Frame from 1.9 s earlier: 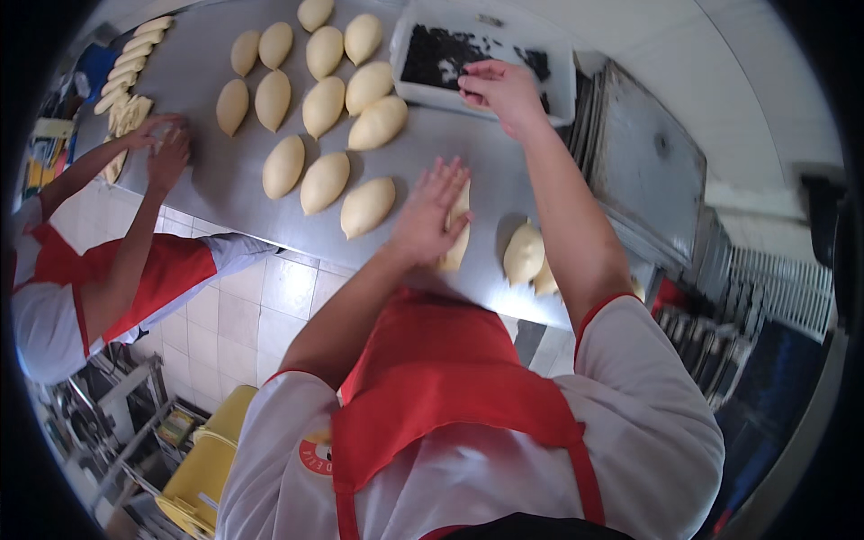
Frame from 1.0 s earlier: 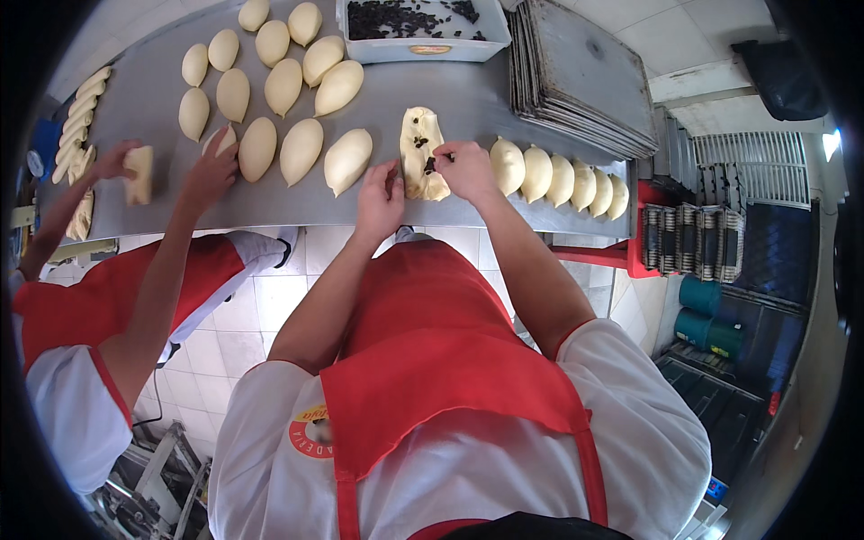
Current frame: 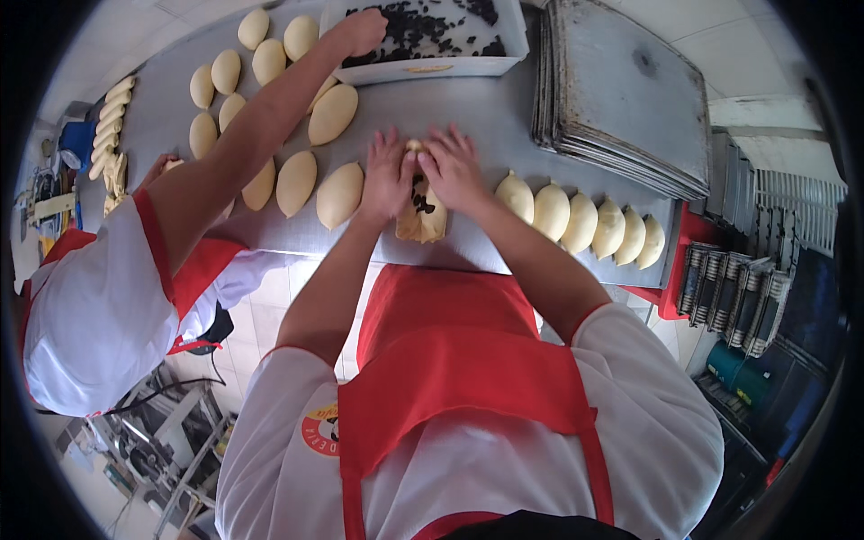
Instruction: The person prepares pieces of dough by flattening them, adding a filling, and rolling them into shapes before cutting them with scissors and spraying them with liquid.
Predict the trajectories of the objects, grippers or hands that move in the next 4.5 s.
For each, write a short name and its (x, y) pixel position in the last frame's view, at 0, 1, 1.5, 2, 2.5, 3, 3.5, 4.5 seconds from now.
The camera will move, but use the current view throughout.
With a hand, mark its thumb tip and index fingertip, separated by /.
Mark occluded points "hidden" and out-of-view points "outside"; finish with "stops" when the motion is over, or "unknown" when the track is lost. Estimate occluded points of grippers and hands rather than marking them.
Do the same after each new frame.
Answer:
left hand: (411, 163)/(401, 142) (415, 205)/(405, 157) (412, 204)/(387, 151) (398, 228)/(397, 224) (418, 210)/(418, 167) (419, 212)/(400, 160) (418, 207)/(396, 153) (419, 216)/(408, 184)
right hand: (425, 157)/(428, 141) (422, 216)/(433, 175) (420, 217)/(443, 167) (445, 233)/(464, 202) (432, 221)/(447, 177) (429, 224)/(451, 177) (428, 207)/(458, 170) (424, 225)/(451, 182)

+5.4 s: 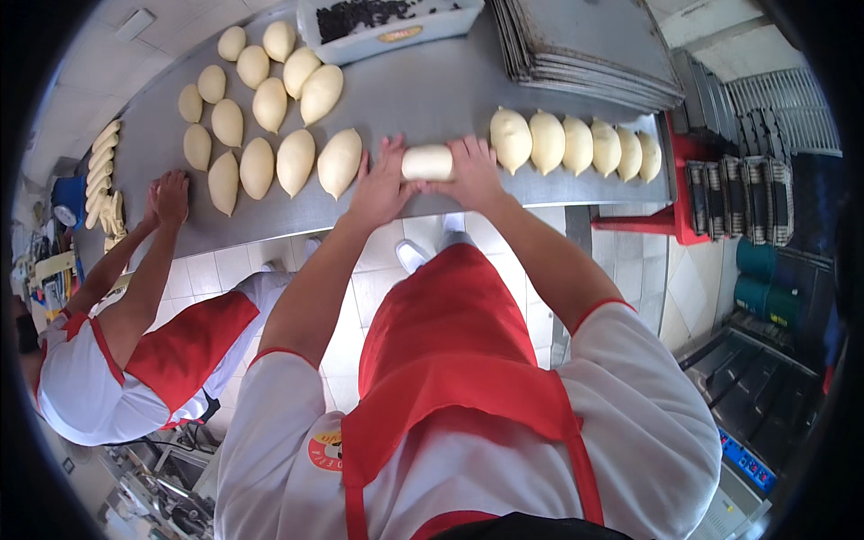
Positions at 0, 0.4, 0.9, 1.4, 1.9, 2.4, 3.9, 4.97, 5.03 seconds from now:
pale dough piece: (428, 163) (434, 177) (430, 169) (422, 130) (428, 144) (435, 150) (453, 102) (479, 70) (479, 70)
left hand: (423, 179)/(405, 144) (422, 190)/(400, 164) (428, 168)/(384, 134) (408, 119)/(382, 96) (429, 140)/(403, 112) (436, 151)/(416, 118) (331, 219)/(307, 178) (337, 339)/(330, 345) (319, 354)/(317, 361)
right hand: (425, 190)/(449, 147) (440, 185)/(454, 156) (451, 148)/(448, 125) (434, 113)/(427, 99) (436, 140)/(430, 120) (441, 148)/(439, 127) (455, 96)/(451, 78) (436, 143)/(432, 128) (403, 167)/(396, 154)

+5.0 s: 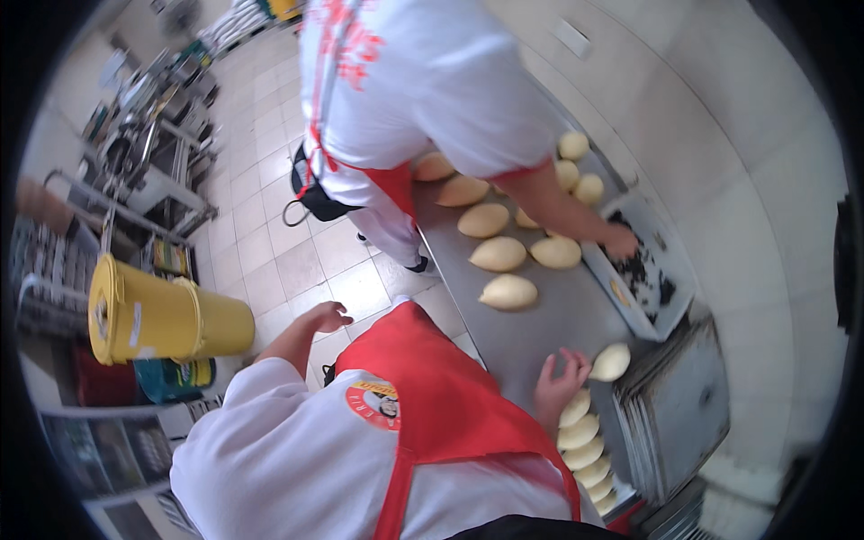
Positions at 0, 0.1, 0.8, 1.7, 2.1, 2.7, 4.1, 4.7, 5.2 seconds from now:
pale dough piece: hidden hidden hidden (375, 65) (376, 61) (599, 286) (563, 344) (546, 345) (547, 343)
left hand: (351, 319)/(340, 312) (330, 304)/(320, 300) (354, 220)/(359, 227) (412, 84)/(406, 77) (401, 112)/(400, 106) (592, 261)/(603, 259) (551, 347)/(549, 344) (560, 328)/(565, 322) (544, 342)/(557, 332)
right hand: (552, 360)/(562, 353) (528, 344)/(535, 336) (397, 233)/(409, 221) (561, 350)/(567, 347) (549, 331)/(556, 327) (604, 291)/(613, 290) (543, 361)/(551, 360) (574, 347)/(574, 345) (544, 355)/(557, 342)

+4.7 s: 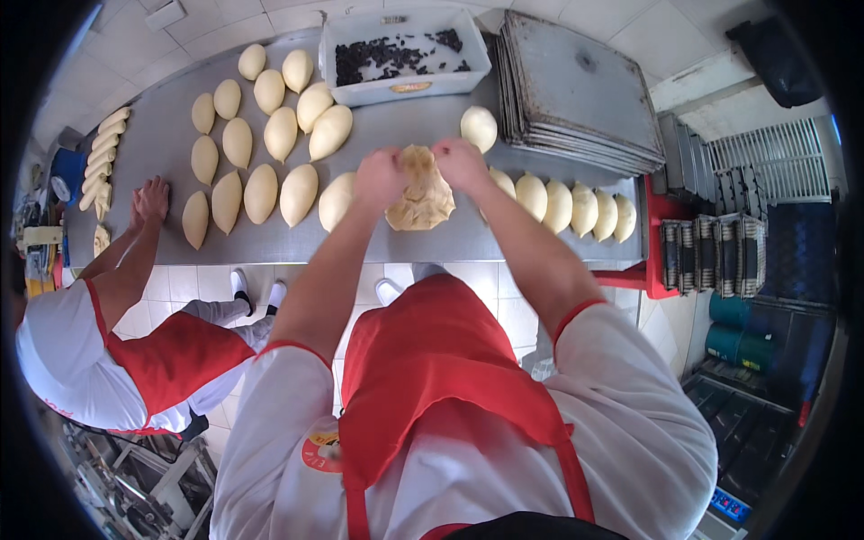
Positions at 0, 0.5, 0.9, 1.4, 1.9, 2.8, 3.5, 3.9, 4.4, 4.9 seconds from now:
pale dough piece: (420, 190) (419, 188) (421, 183) (419, 183) (420, 184) (431, 213) (425, 188) (424, 189) (427, 187) (429, 197)
pinch of dark raisins: hidden hidden hidden hidden hidden (354, 69) (399, 76) (410, 179) (423, 191) (423, 191)
left hand: (408, 169)/(407, 160) (413, 193)/(413, 173) (414, 221)/(416, 190) (418, 222)/(415, 203) (416, 191)/(413, 163) (461, 188)/(431, 150) (432, 211)/(419, 169) (398, 244)/(389, 215) (398, 197)/(397, 179) (441, 174)/(421, 143)
right hand: (438, 163)/(438, 161) (429, 198)/(425, 177) (430, 223)/(426, 190) (434, 229)/(429, 204) (425, 188)/(425, 158) (357, 93)/(345, 73) (406, 81)/(407, 78) (429, 173)/(428, 167) (436, 158)/(434, 155) (440, 138)/(436, 131)

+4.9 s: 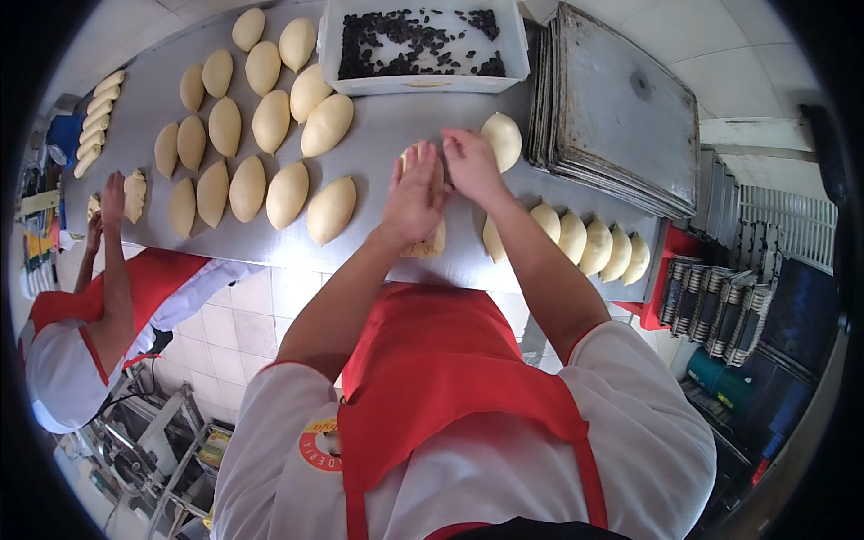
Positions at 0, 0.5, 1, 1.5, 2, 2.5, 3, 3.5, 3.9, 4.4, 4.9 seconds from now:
pale dough piece: (425, 205) (417, 194) (419, 197) (420, 219) (417, 214) (419, 224) (421, 219) (436, 213) (422, 207) (417, 200) (416, 208)
left hand: (441, 183)/(423, 143) (389, 158)/(381, 136) (404, 156)/(397, 135) (410, 206)/(415, 178) (410, 209)/(395, 163) (408, 235)/(401, 176) (411, 242)/(402, 185) (415, 174)/(395, 152) (412, 217)/(402, 163) (409, 215)/(397, 181) (407, 226)/(392, 196)
right hand: (445, 140)/(442, 130) (444, 176)/(443, 168) (440, 159)/(442, 153) (427, 204)/(436, 171) (424, 216)/(431, 172) (423, 242)/(426, 193) (421, 245)/(433, 191) (455, 177)/(464, 162) (423, 227)/(439, 174) (415, 224)/(438, 181) (414, 237)/(440, 193)

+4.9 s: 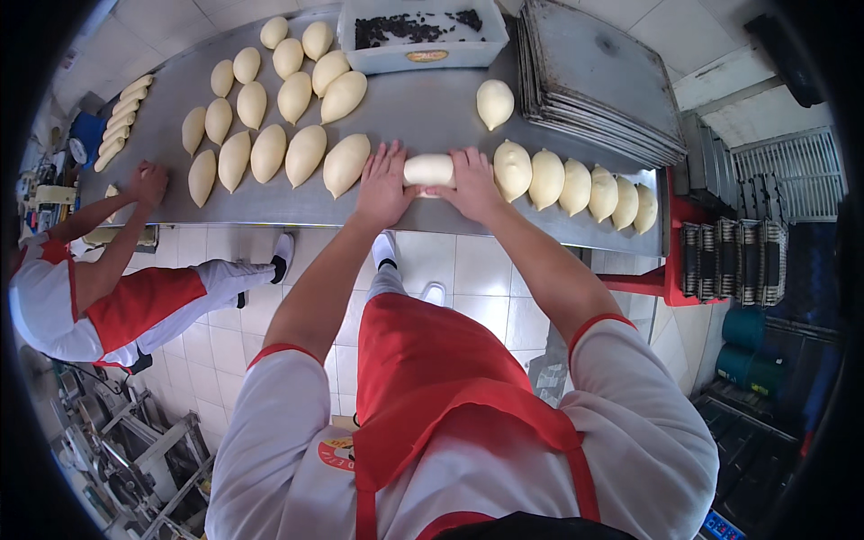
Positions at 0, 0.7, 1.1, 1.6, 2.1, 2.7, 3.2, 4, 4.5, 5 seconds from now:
pale dough piece: (429, 170) (429, 175) (428, 177) (427, 171) (428, 149) (430, 148) (436, 150) (427, 159) (441, 153) (426, 175)
left hand: (421, 187)/(406, 158) (422, 195)/(405, 157) (425, 188)/(412, 167) (417, 158)/(398, 131) (431, 143)/(414, 111) (433, 145)/(421, 114) (440, 146)/(432, 115) (417, 178)/(389, 128) (316, 367)/(283, 351) (419, 169)/(408, 141)
right hand: (428, 197)/(451, 156) (427, 201)/(454, 163) (454, 178)/(447, 165) (443, 161)/(437, 148) (436, 142)/(433, 130) (438, 145)/(441, 128) (441, 150)/(445, 134) (437, 180)/(414, 150) (449, 173)/(434, 130) (445, 166)/(441, 155)

